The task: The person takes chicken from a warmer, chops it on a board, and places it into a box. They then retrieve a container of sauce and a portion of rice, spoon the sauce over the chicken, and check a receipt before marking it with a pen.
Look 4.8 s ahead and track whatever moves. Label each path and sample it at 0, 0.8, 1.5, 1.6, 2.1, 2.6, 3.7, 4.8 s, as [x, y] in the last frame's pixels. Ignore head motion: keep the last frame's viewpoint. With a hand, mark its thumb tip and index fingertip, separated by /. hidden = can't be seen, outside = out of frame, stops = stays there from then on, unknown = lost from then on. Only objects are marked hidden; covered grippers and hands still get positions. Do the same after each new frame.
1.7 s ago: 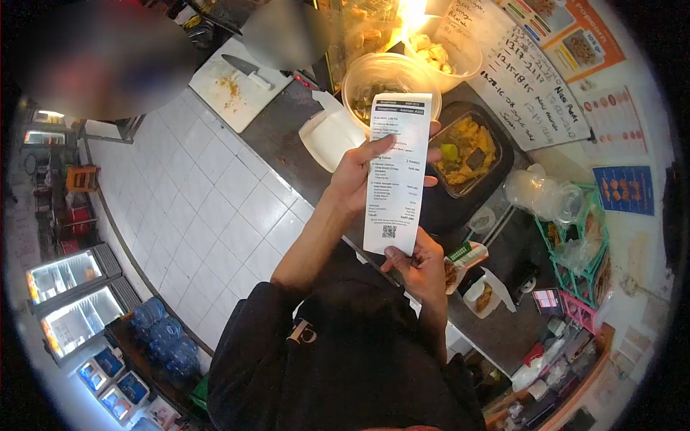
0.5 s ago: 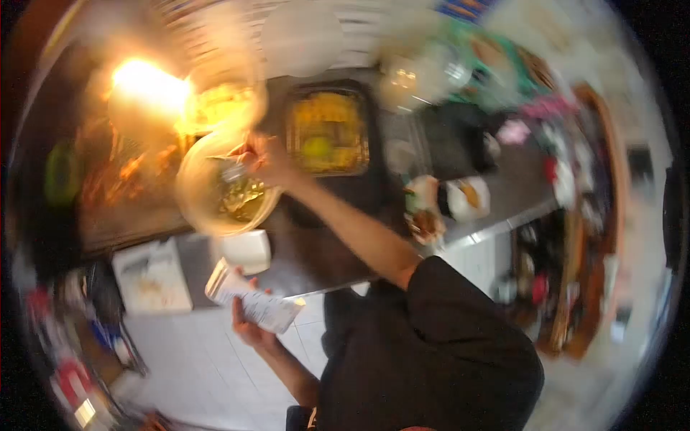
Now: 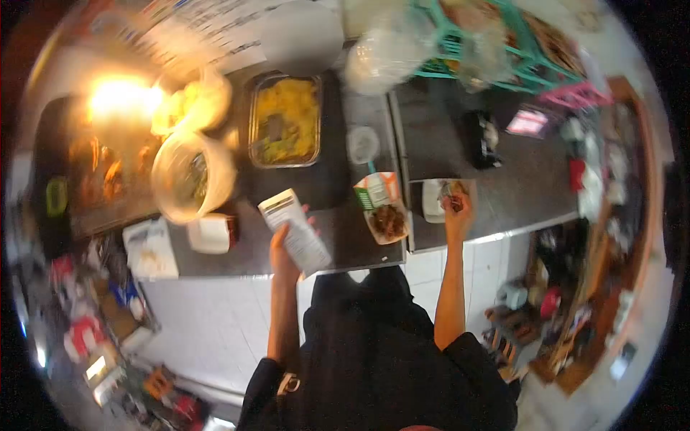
white paper receipt: [294, 232] [286, 212] [176, 128] [170, 104] [177, 77] [182, 76] [173, 58] [245, 196]
dark transparent warmer lid: [289, 129] [289, 129] [243, 41] [246, 32] [266, 19] [272, 18] [259, 32] [290, 129]
green serving scoop: [274, 139] [274, 139] [278, 131] [279, 130] hidden hidden [466, 211] hidden
small dark shiny packet: [450, 196] [420, 191] hidden hidden hidden hidden hidden hidden
left hand: [285, 227]/[292, 210] [273, 200]/[280, 193] [156, 100]/[178, 74] [146, 82]/[169, 53] [151, 55]/[169, 31] [152, 53]/[173, 27] [171, 70]/[171, 59] [209, 182]/[239, 151]
right hand: [446, 200]/[450, 194] [328, 246]/[327, 239] [258, 137]/[265, 135] [261, 144]/[269, 143] [277, 139]/[278, 138] [280, 143]/[284, 143] [454, 226]/[453, 225] [339, 187]/[332, 193]

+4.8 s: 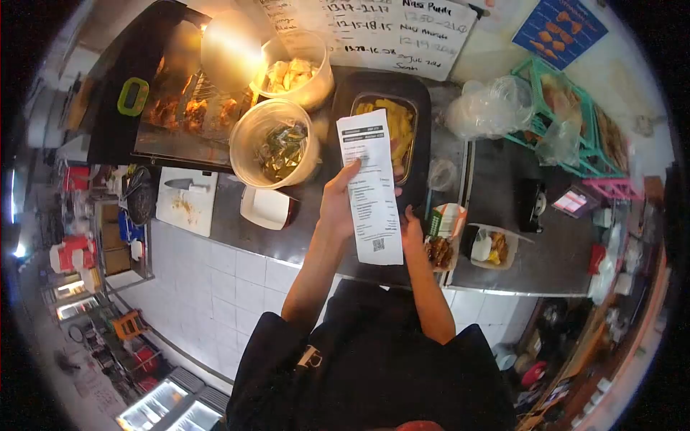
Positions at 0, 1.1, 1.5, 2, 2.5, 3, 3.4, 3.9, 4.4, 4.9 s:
white paper receipt: [371, 187] [548, 286] [522, 306] [494, 316] [508, 305] [557, 263] [541, 256] stops
brown sauce sachet: hidden hidden hidden [554, 243] [504, 255] [501, 250] stops
left hand: [357, 162]/[385, 147] [576, 279]/[565, 258] [544, 299]/[532, 279] [503, 320]/[504, 297] [513, 309]/[529, 281] [572, 260]/[570, 245] [547, 269]/[549, 255] stops
right hand: [409, 208]/[401, 211] [629, 171]/[632, 166] [635, 154]/[632, 151] [593, 251]/[590, 251] [543, 287]/[536, 274] [572, 287]/[568, 287] [558, 269]/[556, 269] [606, 239]/[606, 238] [593, 231]/[594, 232] [603, 239]/[602, 238]

